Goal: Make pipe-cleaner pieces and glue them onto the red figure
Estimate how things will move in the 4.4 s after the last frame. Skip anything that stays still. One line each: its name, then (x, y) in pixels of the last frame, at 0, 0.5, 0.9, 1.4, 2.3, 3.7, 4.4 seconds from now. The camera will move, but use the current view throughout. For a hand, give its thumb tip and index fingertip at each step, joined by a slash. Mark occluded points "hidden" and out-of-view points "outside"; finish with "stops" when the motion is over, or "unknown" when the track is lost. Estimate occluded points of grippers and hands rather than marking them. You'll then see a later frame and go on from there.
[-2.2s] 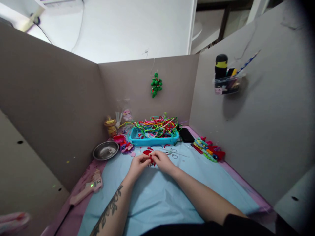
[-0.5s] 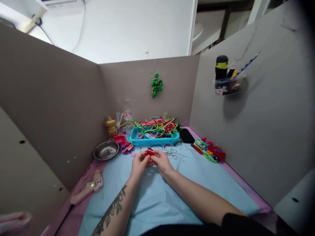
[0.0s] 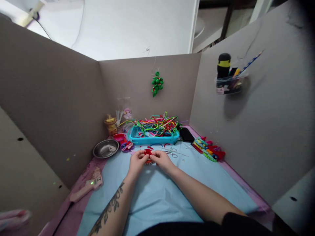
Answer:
small folded red pipe-cleaner piece: (149, 153) (150, 153) (149, 153) (149, 155) (151, 162) (152, 157) (151, 158)
left hand: (150, 155)/(148, 153) (150, 155)/(149, 156) (149, 154)/(150, 156) (148, 154)/(149, 155) (152, 160)/(153, 165) (151, 159)/(150, 163) (149, 156)/(149, 159)
right hand: (150, 156)/(151, 160) (151, 154)/(153, 158) (151, 155)/(152, 159) (150, 157)/(150, 161) (153, 159)/(150, 159) (156, 154)/(156, 156) (154, 155)/(153, 157)

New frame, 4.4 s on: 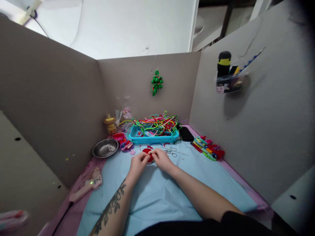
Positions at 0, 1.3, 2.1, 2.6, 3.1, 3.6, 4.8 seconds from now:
long red pipe cleaner: hidden (138, 135) (147, 151) (148, 152) (149, 150) (150, 142) (151, 146)
left hand: (149, 155)/(149, 158) (135, 154)/(137, 152) (149, 156)/(146, 156) (148, 155)/(146, 155) (141, 150)/(138, 152) (148, 154)/(147, 148) (149, 153)/(147, 151)
right hand: (154, 154)/(153, 156) (137, 145)/(138, 144) (148, 154)/(147, 150) (151, 151)/(152, 150) (159, 145)/(161, 142) (153, 150)/(154, 147) (152, 153)/(154, 151)

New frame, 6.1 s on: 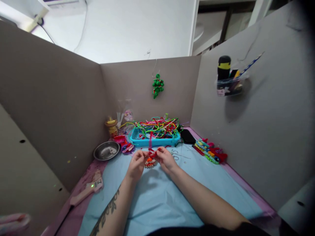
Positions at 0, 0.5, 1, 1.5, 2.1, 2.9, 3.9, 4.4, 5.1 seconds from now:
long red pipe cleaner: (151, 144) (153, 169) (151, 166) (153, 167) (153, 167) (152, 167) (154, 167) stops
left hand: (143, 156)/(143, 157) (152, 157)/(150, 158) (153, 159)/(152, 160) (154, 160)/(152, 161) (153, 159)/(152, 159) (151, 158)/(150, 159) (153, 160)/(153, 157) (152, 159)/(152, 158) (151, 159)/(151, 159)
right hand: (156, 152)/(158, 152) (153, 159)/(153, 158) (155, 158)/(152, 157) (155, 158)/(151, 157) (155, 158)/(151, 156) (154, 158)/(150, 158) (155, 157)/(152, 158) stops

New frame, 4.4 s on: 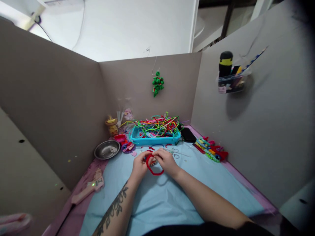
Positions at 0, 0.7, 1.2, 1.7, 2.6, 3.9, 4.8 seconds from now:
long red pipe cleaner: (155, 165) (155, 163) (149, 160) (152, 157) (152, 162) stops

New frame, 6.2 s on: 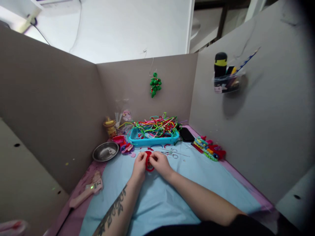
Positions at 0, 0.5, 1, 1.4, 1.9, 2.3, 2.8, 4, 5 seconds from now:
left hand: (148, 153)/(147, 158) (150, 155)/(150, 157) (149, 154)/(148, 157) (152, 158)/(153, 162) (151, 157)/(152, 161) (151, 157)/(152, 159) (149, 155)/(150, 160) (151, 159)/(151, 162) (148, 158)/(150, 160)

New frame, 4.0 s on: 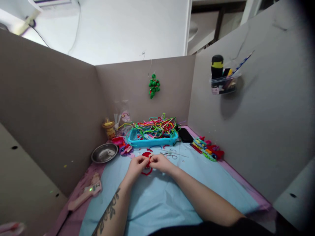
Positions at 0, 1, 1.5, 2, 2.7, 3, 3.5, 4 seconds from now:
long red pipe cleaner: (147, 167) (149, 162) (148, 160) stops
left hand: (150, 160)/(150, 163) (147, 160)/(149, 161) (147, 156)/(149, 160) stops
right hand: (151, 165)/(153, 167) (151, 160)/(149, 161) (149, 158)/(150, 158) (150, 157)/(149, 156) (152, 156)/(147, 154) (149, 158)/(145, 156) (148, 159)/(145, 162) (150, 155)/(148, 154)

